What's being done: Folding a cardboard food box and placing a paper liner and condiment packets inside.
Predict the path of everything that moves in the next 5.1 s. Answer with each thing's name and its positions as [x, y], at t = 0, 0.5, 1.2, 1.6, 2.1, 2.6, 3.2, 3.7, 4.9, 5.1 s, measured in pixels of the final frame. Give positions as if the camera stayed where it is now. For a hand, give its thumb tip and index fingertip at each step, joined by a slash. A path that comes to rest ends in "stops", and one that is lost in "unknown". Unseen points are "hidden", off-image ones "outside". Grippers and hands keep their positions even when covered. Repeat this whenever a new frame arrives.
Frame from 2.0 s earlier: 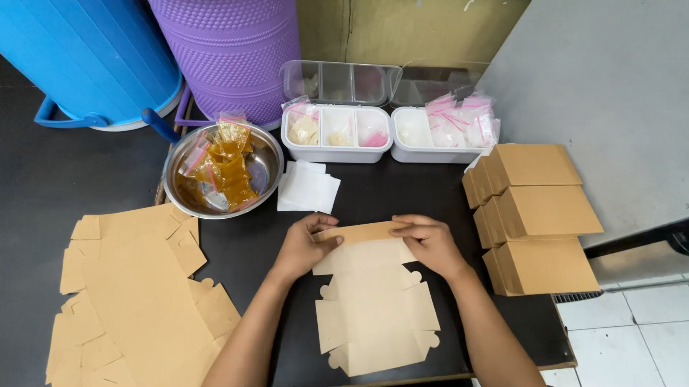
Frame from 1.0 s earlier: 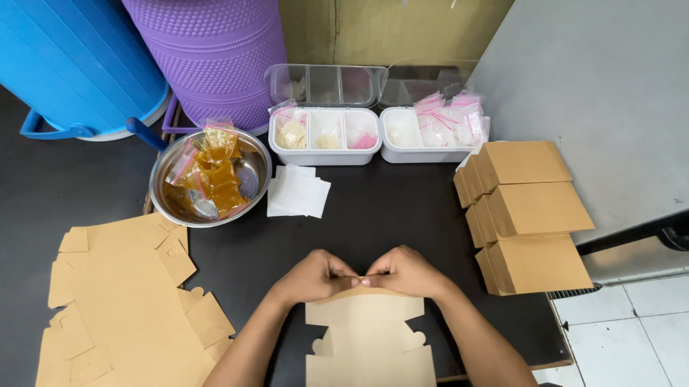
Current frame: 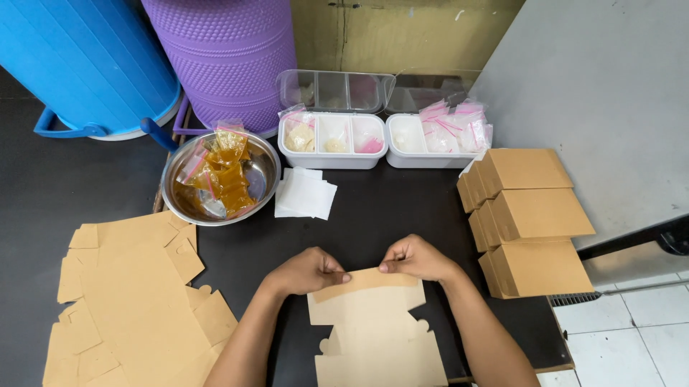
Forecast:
brown cardboard food box blank: [372, 333] [367, 338] [368, 323] [362, 319] [365, 289] [357, 288] [358, 298] [358, 298] [365, 279] [366, 280]
left hand: [342, 278]/[343, 285] [342, 284]/[338, 295] [342, 274]/[338, 229] [339, 259]/[347, 246] [297, 216]/[339, 225] [325, 223]/[322, 228] [337, 229]/[336, 233] [332, 235]/[329, 241] [336, 218]/[332, 219] [342, 219]/[337, 223]
right hand: [380, 271]/[386, 272] [358, 280]/[361, 278] [374, 240]/[373, 235] [388, 235]/[375, 218] [399, 239]/[392, 220] [423, 210]/[398, 212] [407, 224]/[390, 218] [389, 228]/[393, 229] [394, 226]/[386, 220] [389, 224]/[387, 223]

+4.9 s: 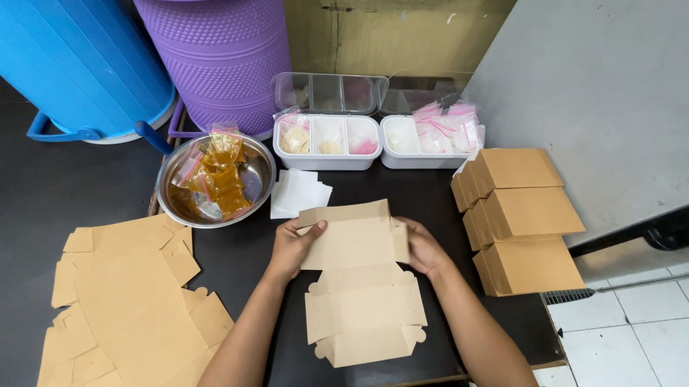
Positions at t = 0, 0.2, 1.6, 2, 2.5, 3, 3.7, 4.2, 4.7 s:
brown cardboard food box blank: [361, 281] [362, 282] [355, 255] [349, 246] [350, 247] [346, 240] [350, 242] [342, 229] [340, 230]
left hand: [331, 220]/[327, 221] [337, 221]/[332, 225] [333, 222]/[330, 224] [321, 214]/[321, 218] [329, 220]/[325, 227] [326, 214]/[323, 223] [332, 218]/[328, 226] [315, 207]/[315, 212] [318, 207]/[318, 212]
right hand: [389, 227]/[381, 222] [384, 225]/[383, 224] [381, 231]/[383, 228] [387, 236]/[382, 231] [380, 242]/[382, 234] [378, 243]/[380, 226] [382, 236]/[386, 229] [396, 221]/[379, 224] [378, 242]/[383, 245]

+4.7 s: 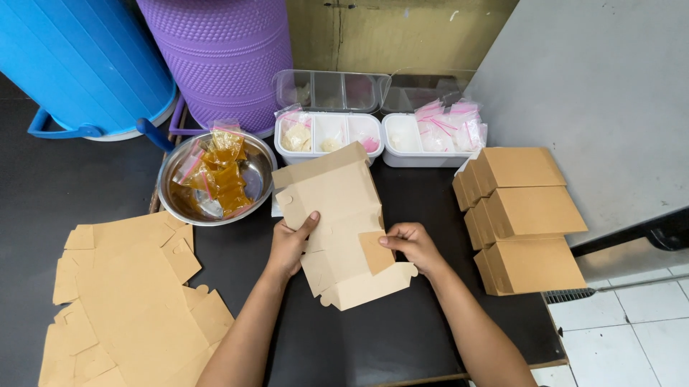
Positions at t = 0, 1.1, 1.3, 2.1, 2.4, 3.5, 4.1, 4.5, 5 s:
brown cardboard food box blank: [341, 228] [335, 226] [330, 220] [318, 208] [316, 206] [340, 259] [355, 287] [354, 187] [339, 190]
left hand: [320, 205]/[320, 211] [314, 201]/[313, 211] [308, 201]/[307, 209] [293, 195]/[293, 201] [290, 195]/[289, 201] [330, 230]/[327, 227] [308, 230]/[335, 260] [349, 258]/[348, 208] [337, 232]/[322, 209]
right hand: [379, 240]/[384, 243] [377, 262]/[385, 260] [377, 243]/[370, 231] [381, 238]/[377, 242] [376, 235]/[372, 240] [404, 213]/[398, 228] [398, 249]/[390, 236] [378, 226]/[378, 209] [391, 240]/[377, 232]

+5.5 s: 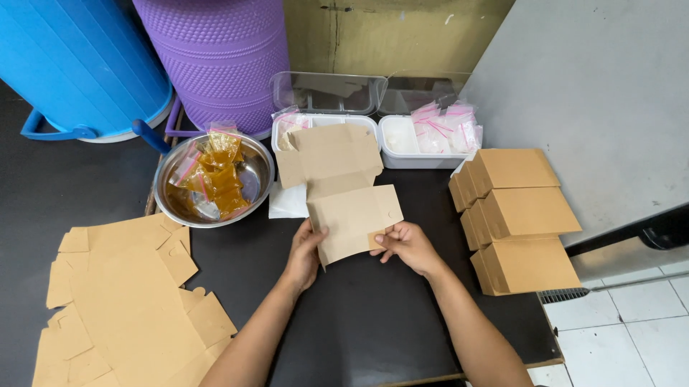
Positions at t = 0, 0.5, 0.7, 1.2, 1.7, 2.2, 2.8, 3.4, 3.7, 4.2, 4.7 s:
brown cardboard food box blank: [340, 191] [336, 198] [336, 198] [344, 203] [355, 209] [350, 208] [346, 212] [359, 222] [358, 227] [350, 231] [353, 237]
left hand: [329, 223]/[328, 210] [325, 223]/[320, 215] [326, 223]/[320, 216] [330, 225]/[326, 217] [341, 233]/[338, 226] [336, 227]/[335, 223] [331, 225]/[329, 221] [349, 241]/[344, 230] [339, 227]/[331, 215] [336, 225]/[334, 217] [331, 224]/[324, 210]
right hand: [375, 239]/[375, 237] [373, 242]/[374, 250] [371, 247]/[369, 246] [384, 262]/[374, 238] [390, 219]/[387, 225] [382, 227]/[384, 240] [374, 240]/[381, 249] [390, 219]/[387, 224] [384, 231]/[386, 237] [398, 232]/[391, 229] [374, 232]/[373, 235]

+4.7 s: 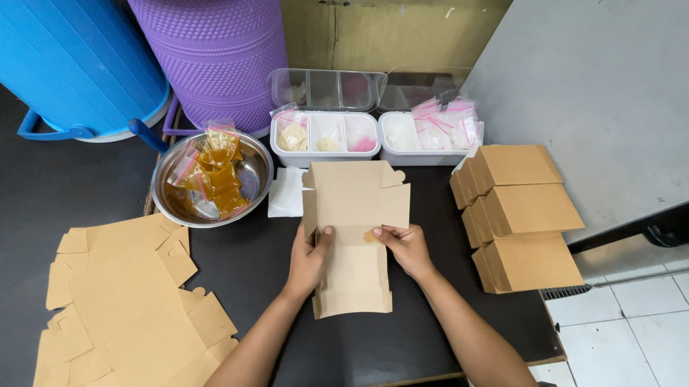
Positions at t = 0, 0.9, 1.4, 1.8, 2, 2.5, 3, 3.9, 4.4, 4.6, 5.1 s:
brown cardboard food box blank: [352, 235] [350, 238] [346, 233] [360, 255] [361, 256] [348, 270] [344, 267] [350, 275] stops
left hand: [330, 223]/[323, 208] [319, 223]/[311, 193] [316, 218]/[319, 206] [338, 232]/[337, 211] [354, 236]/[333, 206] [328, 226]/[323, 209] [322, 223]/[313, 204] [331, 228]/[324, 213] [342, 235]/[335, 223] [342, 236]/[334, 219] [338, 233]/[328, 215]
right hand: [374, 229]/[373, 232] [369, 233]/[373, 234] [383, 229]/[384, 221] [401, 218]/[395, 215] [391, 214]/[390, 218] [372, 233]/[377, 244] [362, 246]/[366, 247] [382, 233]/[380, 225] [381, 221]/[386, 227] [384, 219]/[391, 228] [386, 217]/[386, 222]

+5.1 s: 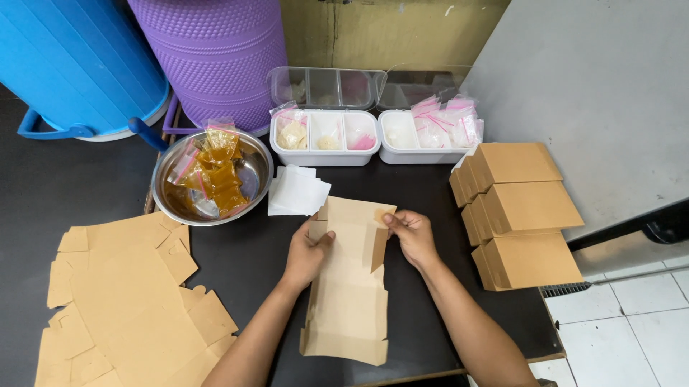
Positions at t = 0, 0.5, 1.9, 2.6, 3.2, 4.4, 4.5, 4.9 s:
brown cardboard food box blank: [348, 277] [350, 280] [349, 283] [362, 275] [372, 228] [363, 227] stops
left hand: [338, 231]/[328, 213] [339, 233]/[333, 215] [362, 261]/[357, 234] [357, 242]/[356, 259] [380, 231]/[388, 228] [371, 218]/[372, 219] [371, 219]/[371, 221] [373, 223]/[366, 223]
right hand: [386, 215]/[386, 220] [395, 210]/[391, 214] [369, 243]/[375, 215] [365, 242]/[367, 218] [383, 222]/[390, 213] [388, 207]/[399, 206] [388, 208]/[400, 208] [391, 205]/[391, 205]

